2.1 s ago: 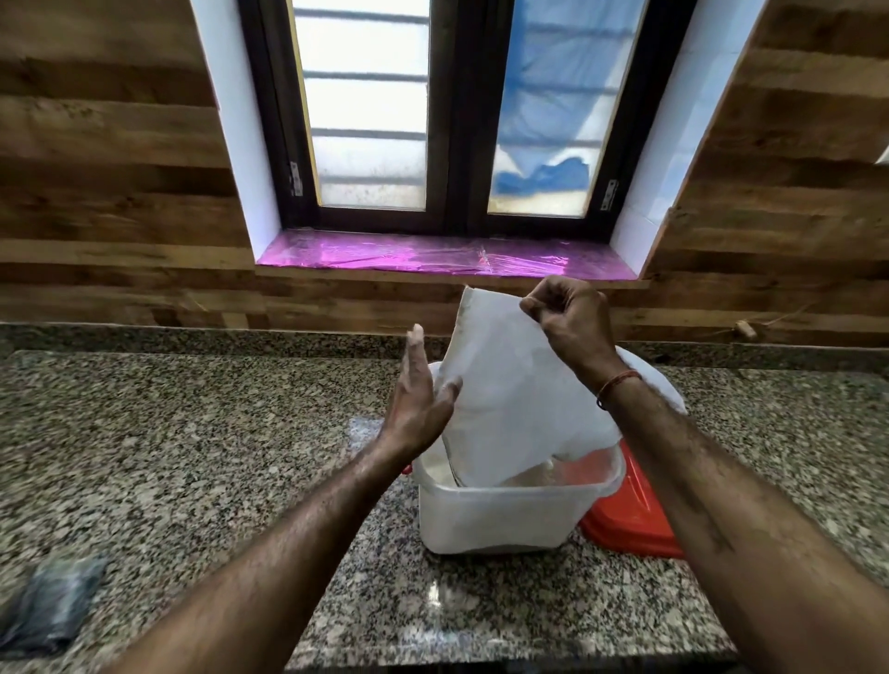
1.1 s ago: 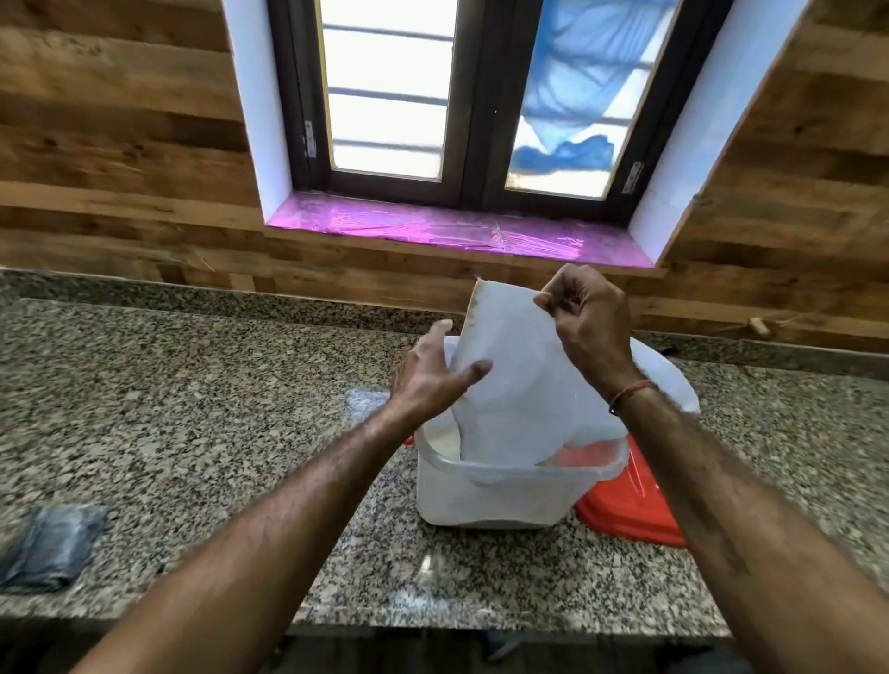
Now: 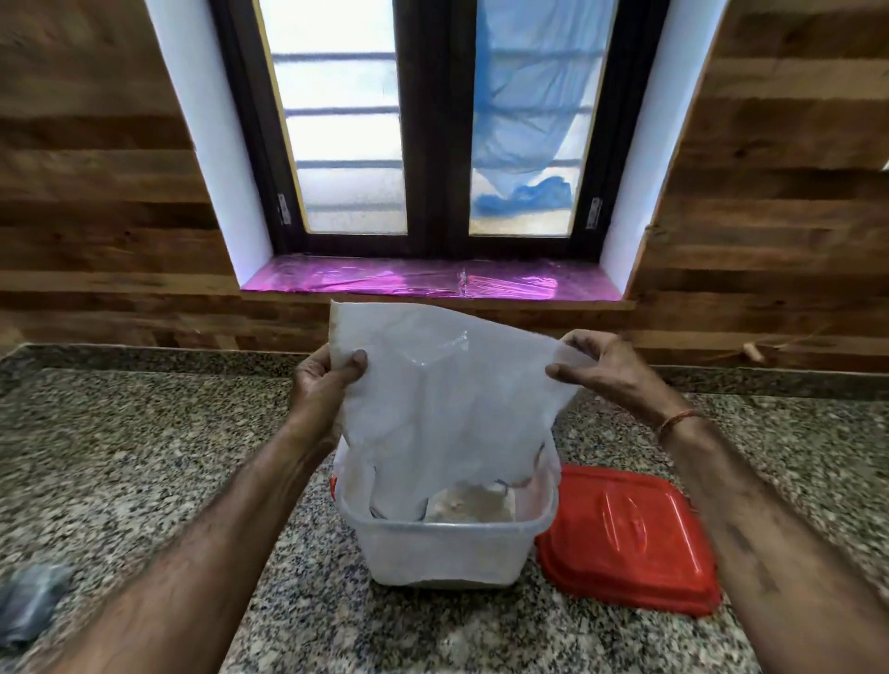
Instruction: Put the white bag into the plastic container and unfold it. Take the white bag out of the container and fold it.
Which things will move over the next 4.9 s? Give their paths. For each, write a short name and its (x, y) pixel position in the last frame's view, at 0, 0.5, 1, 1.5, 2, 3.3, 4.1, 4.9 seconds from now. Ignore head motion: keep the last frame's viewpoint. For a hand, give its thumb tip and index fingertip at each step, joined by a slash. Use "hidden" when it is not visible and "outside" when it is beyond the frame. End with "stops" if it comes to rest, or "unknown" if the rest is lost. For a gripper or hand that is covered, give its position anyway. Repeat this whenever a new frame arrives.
white plastic bag: (447, 403) (447, 402) (442, 396) (433, 393) (450, 384) (292, 395) (231, 518) (221, 532)
left hand: (368, 361)/(368, 352) (359, 361)/(351, 358) (340, 363)/(334, 357) (333, 371)/(326, 361) (353, 409)/(344, 407) (191, 402)/(179, 404) (136, 534)/(115, 518) (249, 394)/(226, 374)
right hand: (547, 369)/(551, 360) (537, 394)/(538, 383) (542, 374)/(544, 369) (524, 415)/(519, 394) (535, 415)/(534, 402) (381, 359)/(388, 353) (315, 506)/(331, 487) (282, 374)/(306, 353)

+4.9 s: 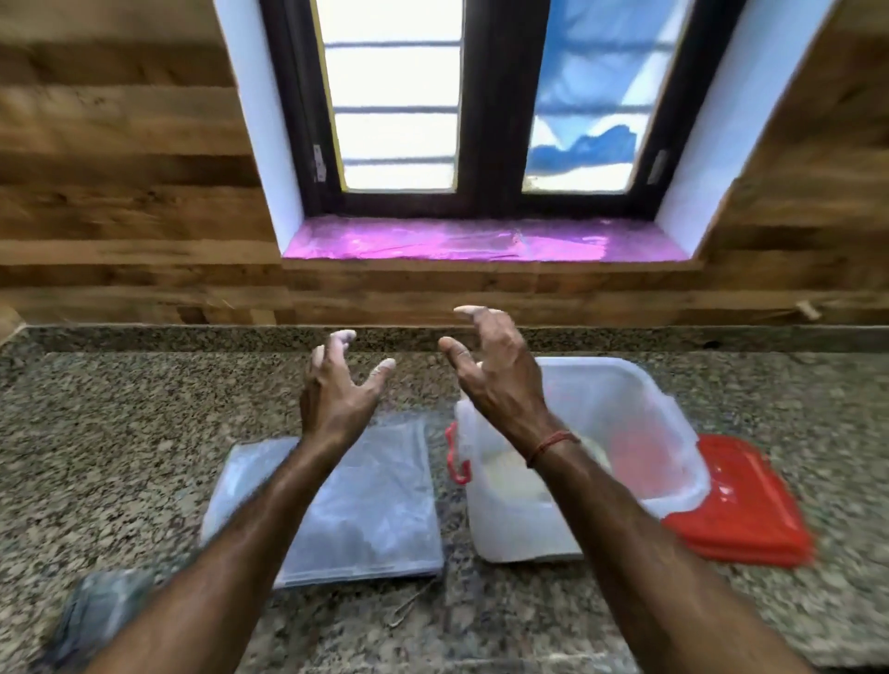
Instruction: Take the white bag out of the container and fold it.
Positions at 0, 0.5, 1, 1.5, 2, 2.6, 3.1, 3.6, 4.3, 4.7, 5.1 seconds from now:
translucent plastic container: (583, 459) (583, 459) (583, 459) (583, 459) (583, 459) (583, 459) (583, 459) (583, 459) (591, 526) (572, 431) (571, 371)
red plastic lid: (733, 500) (733, 500) (707, 478) (758, 468) (777, 358) (613, 403) (614, 420) (602, 424) (603, 426) (583, 348) (572, 302)
left hand: (389, 362)/(355, 340) (738, 388)/(660, 348) (734, 420)/(676, 365) (733, 425)/(669, 376) (735, 316)/(679, 320) (556, 390)/(489, 376) (558, 403)/(502, 397) (545, 410)/(485, 404) (546, 412)/(504, 418) (542, 322)/(514, 341) (541, 277)/(516, 287)
right hand: (444, 340)/(458, 316) (776, 382)/(790, 370) (758, 500)/(794, 489) (833, 469)/(845, 465) (879, 366)/(872, 347) (699, 389)/(712, 386) (703, 403)/(722, 404) (684, 412)/(683, 429) (697, 413)/(694, 429) (669, 334)/(666, 360) (646, 274)/(639, 304)

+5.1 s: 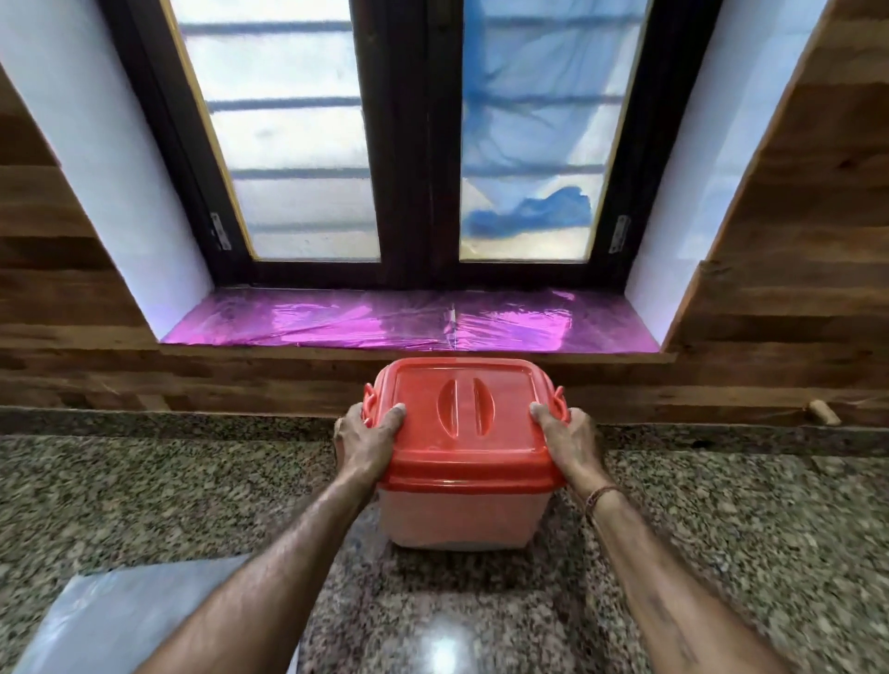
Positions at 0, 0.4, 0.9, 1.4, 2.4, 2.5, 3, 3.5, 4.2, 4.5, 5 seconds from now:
white plastic bag: (146, 618) (146, 618) (146, 618) (215, 664) (249, 645) (254, 657) outside outside (215, 659) outside outside
translucent plastic container: (463, 506) (469, 496) (478, 472) stops
red plastic lid: (465, 418) (468, 411) (486, 400) stops
left hand: (403, 402)/(385, 408) (407, 388)/(384, 395) (328, 485)/(288, 476) outside outside outside (128, 669)/outside (127, 649)/(116, 672) outside outside outside/(101, 637)
right hand: (532, 399)/(538, 427) (533, 390)/(539, 408) (436, 450)/(473, 409) outside/(310, 668) outside outside outside (290, 656)/outside outside outside outside

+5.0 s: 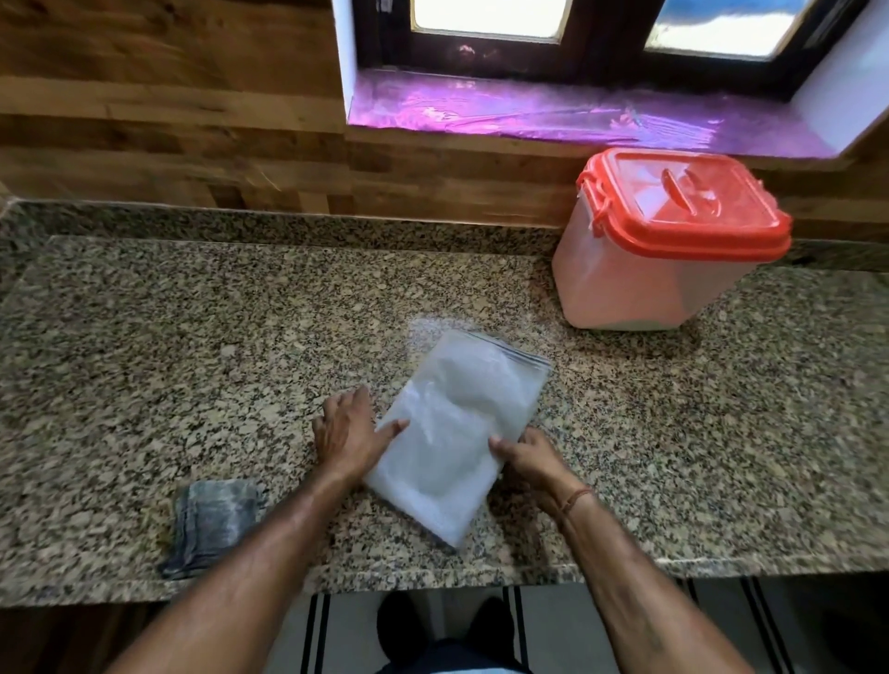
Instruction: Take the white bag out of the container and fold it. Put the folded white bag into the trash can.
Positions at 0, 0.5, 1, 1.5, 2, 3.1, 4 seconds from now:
white plastic bag: (457, 432) (458, 459) (434, 387) (372, 467) outside outside outside
left hand: (406, 419)/(370, 393) (416, 441)/(410, 451) (384, 376)/(387, 384) (328, 513)/(316, 500) outside outside outside
right hand: (491, 446)/(484, 440) (504, 431)/(499, 441) (501, 371)/(491, 391) (445, 458)/(460, 453) outside outside outside

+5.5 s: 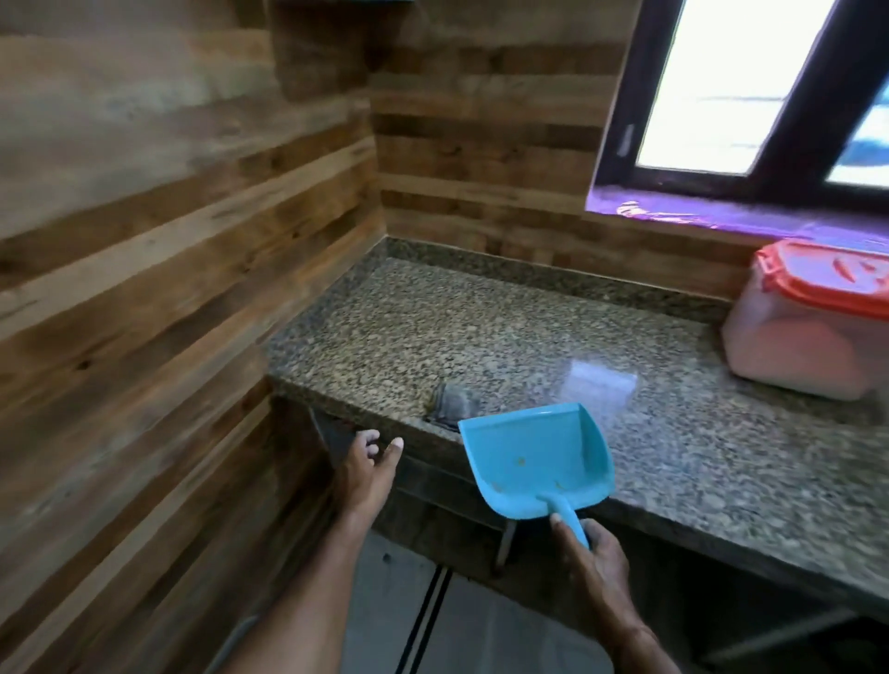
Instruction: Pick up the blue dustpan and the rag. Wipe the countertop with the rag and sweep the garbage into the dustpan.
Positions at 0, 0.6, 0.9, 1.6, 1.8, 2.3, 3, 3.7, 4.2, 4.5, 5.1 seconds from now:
blue dustpan: (536, 463) (611, 404) (602, 400) (670, 491) (692, 585) (653, 571) (692, 593) (737, 599) (753, 588) (744, 576) (756, 613)
dark grey rag: (450, 406) (471, 415) (478, 424) (507, 416) (507, 424) (639, 482) (597, 424) (606, 399) (685, 413) (675, 397) (738, 425)
left hand: (400, 444)/(382, 441) (499, 403)/(471, 380) (492, 412)/(480, 391) (523, 401)/(513, 400) (529, 418)/(517, 415) (660, 464)/(661, 465) (627, 414)/(624, 419) (660, 401)/(652, 405) (757, 408)/(750, 411) (741, 400)/(739, 404) (811, 429)/(800, 433)
right hand: (558, 522)/(569, 557) (622, 440)/(623, 466) (608, 433)/(613, 459) (675, 543)/(673, 579) (702, 653)/outside (663, 613)/(662, 646) (701, 637)/(698, 654) (770, 636)/(765, 642) (801, 622)/(801, 626) (794, 611)/(794, 609) (798, 665)/(803, 668)

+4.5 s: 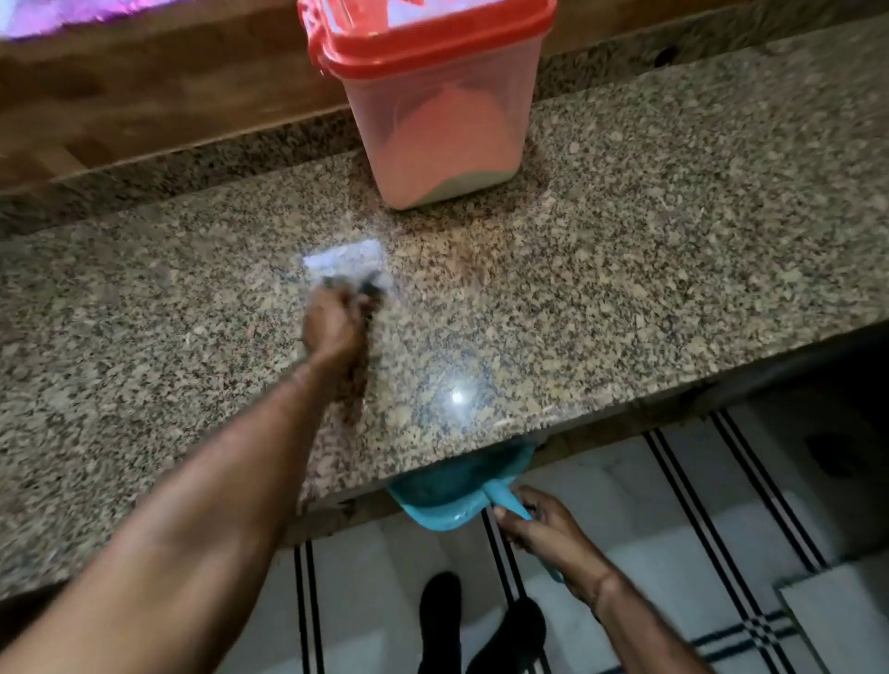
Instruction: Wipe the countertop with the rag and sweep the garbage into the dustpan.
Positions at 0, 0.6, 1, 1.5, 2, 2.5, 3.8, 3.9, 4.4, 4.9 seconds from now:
blue dustpan: (461, 488) (488, 510) (500, 521) (512, 496) (515, 507) (522, 514) (495, 536) (484, 543) (477, 553) (466, 580)
dark grey rag: (361, 290) (427, 289) (414, 260) (480, 236) (564, 255) (584, 301) (377, 354) (432, 380) (339, 412) (459, 405)
left hand: (366, 291)/(373, 293) (442, 285)/(443, 289) (424, 258)/(424, 259) (487, 235)/(487, 241) (568, 268)/(564, 285) (598, 299)/(596, 309) (384, 356)/(385, 352) (443, 386)/(448, 379) (336, 417)/(328, 409) (458, 399)/(457, 405)
right hand: (499, 514)/(498, 512) (526, 554)/(528, 559) (529, 567)/(531, 577) (532, 541)/(534, 549) (539, 569)/(545, 582) (541, 593)/(544, 600) (525, 621)/(522, 625) (519, 633)/(520, 643) (516, 643)/(517, 643) outside

